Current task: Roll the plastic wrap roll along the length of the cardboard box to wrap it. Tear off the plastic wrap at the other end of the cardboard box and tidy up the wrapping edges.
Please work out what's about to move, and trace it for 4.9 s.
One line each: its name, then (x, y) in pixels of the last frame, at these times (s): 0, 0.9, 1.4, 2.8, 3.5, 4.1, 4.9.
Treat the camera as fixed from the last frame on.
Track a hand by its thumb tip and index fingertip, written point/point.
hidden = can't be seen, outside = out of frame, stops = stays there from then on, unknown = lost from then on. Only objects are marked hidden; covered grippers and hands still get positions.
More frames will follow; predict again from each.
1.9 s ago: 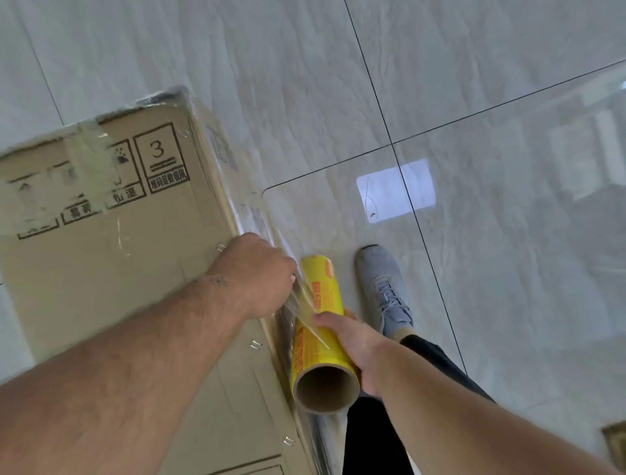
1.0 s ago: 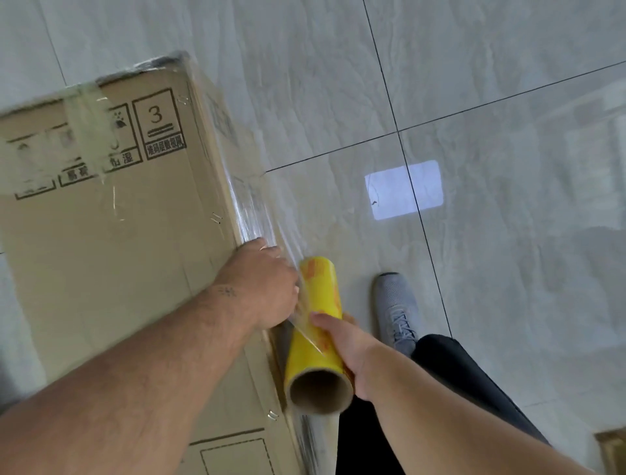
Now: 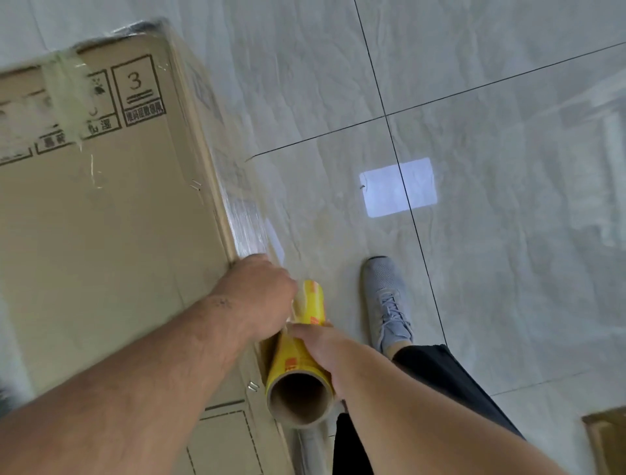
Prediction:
yellow plastic wrap roll: (302, 353) (306, 346) (302, 354) (303, 363) (325, 359) (305, 387) (307, 388)
left hand: (285, 292)/(282, 301) (327, 378)/(292, 337) (348, 374)/(284, 359) (310, 351)/(258, 383) (303, 355)/(261, 373) (297, 350)/(289, 355) (295, 352)/(290, 354)
right hand: (283, 323)/(310, 320) (276, 332)/(288, 344) (295, 321)/(312, 346) (295, 305)/(280, 301) (289, 330)/(260, 337) (274, 343)/(275, 330) (267, 350)/(273, 329)

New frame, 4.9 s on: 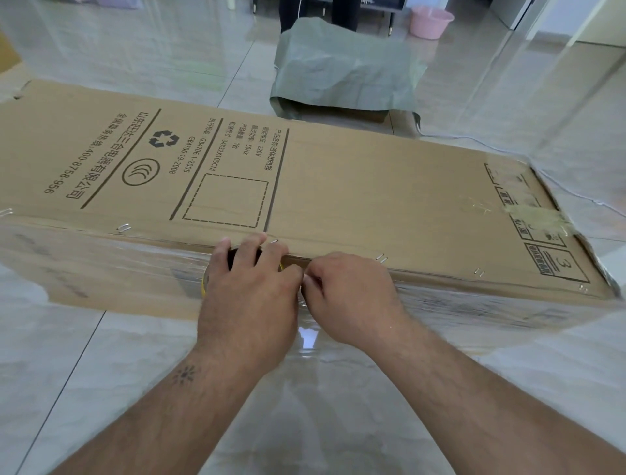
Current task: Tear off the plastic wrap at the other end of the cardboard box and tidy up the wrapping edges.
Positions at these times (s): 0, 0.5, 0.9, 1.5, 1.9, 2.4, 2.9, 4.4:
yellow plastic wrap roll: (240, 294) (244, 309) (255, 321) (246, 319) (240, 323) (240, 324) (175, 325) (65, 357)
left hand: (282, 298)/(284, 292) (279, 300)/(284, 295) (283, 287)/(271, 258) (295, 285)/(286, 237) (278, 283)/(275, 251) (276, 292)/(237, 283) (164, 262)/(114, 283) (59, 305)/(9, 344)
right hand: (306, 271)/(315, 287) (342, 207)/(345, 255) (339, 252)/(343, 259) (314, 287)/(330, 306) (324, 274)/(333, 286) (324, 295)/(326, 309) (334, 303)/(330, 313) (333, 305)/(328, 318)

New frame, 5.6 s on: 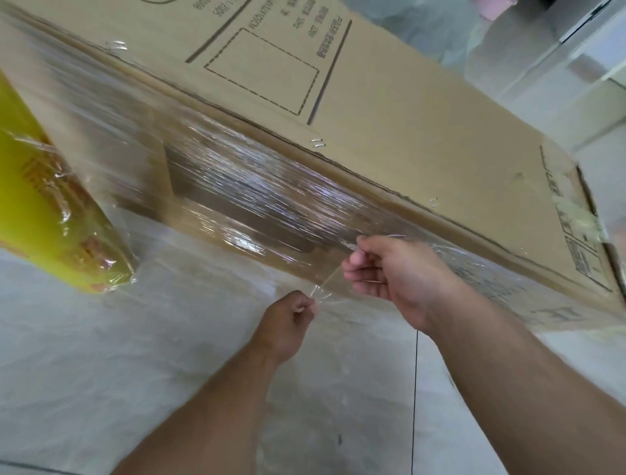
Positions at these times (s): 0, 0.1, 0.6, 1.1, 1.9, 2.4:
left hand: (311, 309)/(313, 314) (312, 319)/(312, 322) (294, 307)/(298, 311) (311, 268)/(308, 268) (290, 240)/(337, 231) (269, 235)/(306, 229)
right hand: (357, 246)/(354, 263) (359, 246)/(356, 258) (356, 238)/(356, 274) (359, 230)/(349, 240) (343, 264)/(328, 249) (352, 232)/(356, 246)

